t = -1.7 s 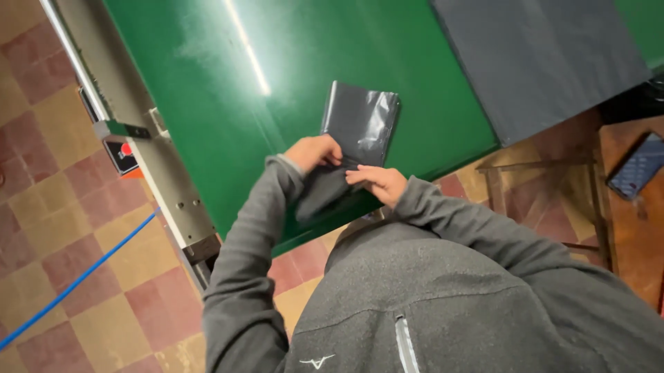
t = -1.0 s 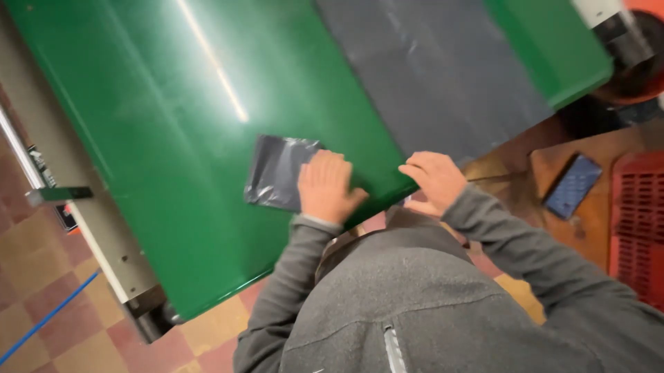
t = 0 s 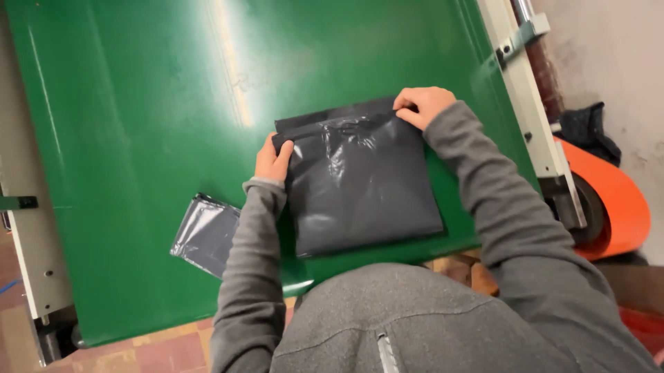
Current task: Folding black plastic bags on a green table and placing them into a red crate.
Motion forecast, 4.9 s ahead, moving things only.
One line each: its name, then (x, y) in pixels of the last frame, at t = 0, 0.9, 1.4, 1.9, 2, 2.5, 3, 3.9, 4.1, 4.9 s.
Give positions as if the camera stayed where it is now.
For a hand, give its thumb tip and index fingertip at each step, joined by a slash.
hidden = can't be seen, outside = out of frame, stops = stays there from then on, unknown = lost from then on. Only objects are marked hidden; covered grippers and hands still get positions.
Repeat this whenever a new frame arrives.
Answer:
black plastic bag: (207, 234) (207, 234) (207, 234) (207, 234) (207, 234) (207, 234) (207, 234) (236, 245) (288, 302) outside
black plastic bag: (358, 178) (357, 158) (394, 195) (386, 217) (383, 215) (366, 199) (206, 249) (232, 274) (311, 361) outside
left hand: (291, 144)/(287, 144) (310, 152)/(333, 151) (331, 206)/(314, 182) (372, 252)/(370, 246) (373, 215)/(370, 220) (361, 178)/(345, 170) (246, 217)/(231, 212) (234, 244)/(238, 228) (290, 298)/(300, 287) (352, 322)/(355, 304)
right hand: (400, 114)/(400, 108) (383, 112)/(384, 103) (433, 211)/(426, 202) (378, 254)/(368, 244) (383, 250)/(374, 242) (400, 211)/(401, 207) (309, 220)/(314, 197) (250, 253)/(254, 219) (306, 302)/(312, 285) outside

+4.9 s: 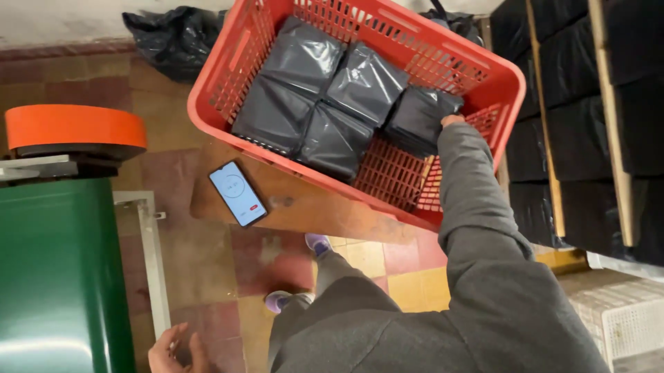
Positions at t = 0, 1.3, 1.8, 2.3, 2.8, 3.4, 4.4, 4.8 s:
left hand: (197, 332)/(174, 328) outside outside outside outside outside outside outside
right hand: (446, 116)/(452, 113) outside outside outside outside outside outside outside

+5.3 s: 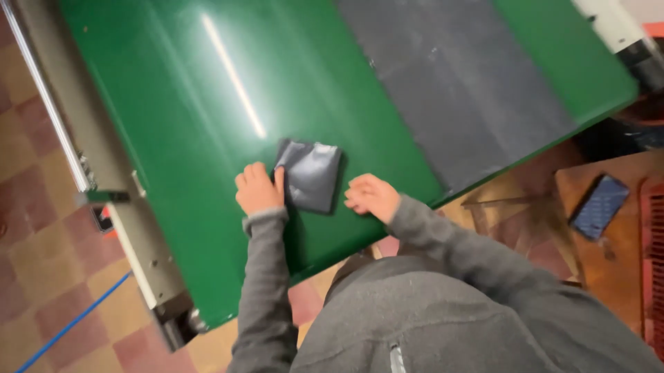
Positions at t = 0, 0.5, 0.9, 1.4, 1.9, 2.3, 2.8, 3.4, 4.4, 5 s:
black plastic bag: (451, 78) (420, 50) (426, 53) (405, 68) (402, 53) (419, 46) (436, 45) (439, 97) (325, 153) (326, 174)
left hand: (290, 170)/(273, 173) (438, 178)/(439, 161) (420, 140)/(414, 134) (328, 54)/(317, 54) (393, 38)/(374, 31) (324, 69)/(363, 52) (408, 106)/(406, 92) (413, 84)/(409, 98) (301, 155)/(284, 159) (309, 166)/(298, 159)
right hand: (361, 199)/(357, 188) (465, 167)/(458, 137) (547, 72)/(538, 66) outside outside (475, 13)/(471, 4) (475, 69)/(463, 51) (470, 111)/(460, 108) (343, 160)/(340, 141) (333, 179)/(330, 136)

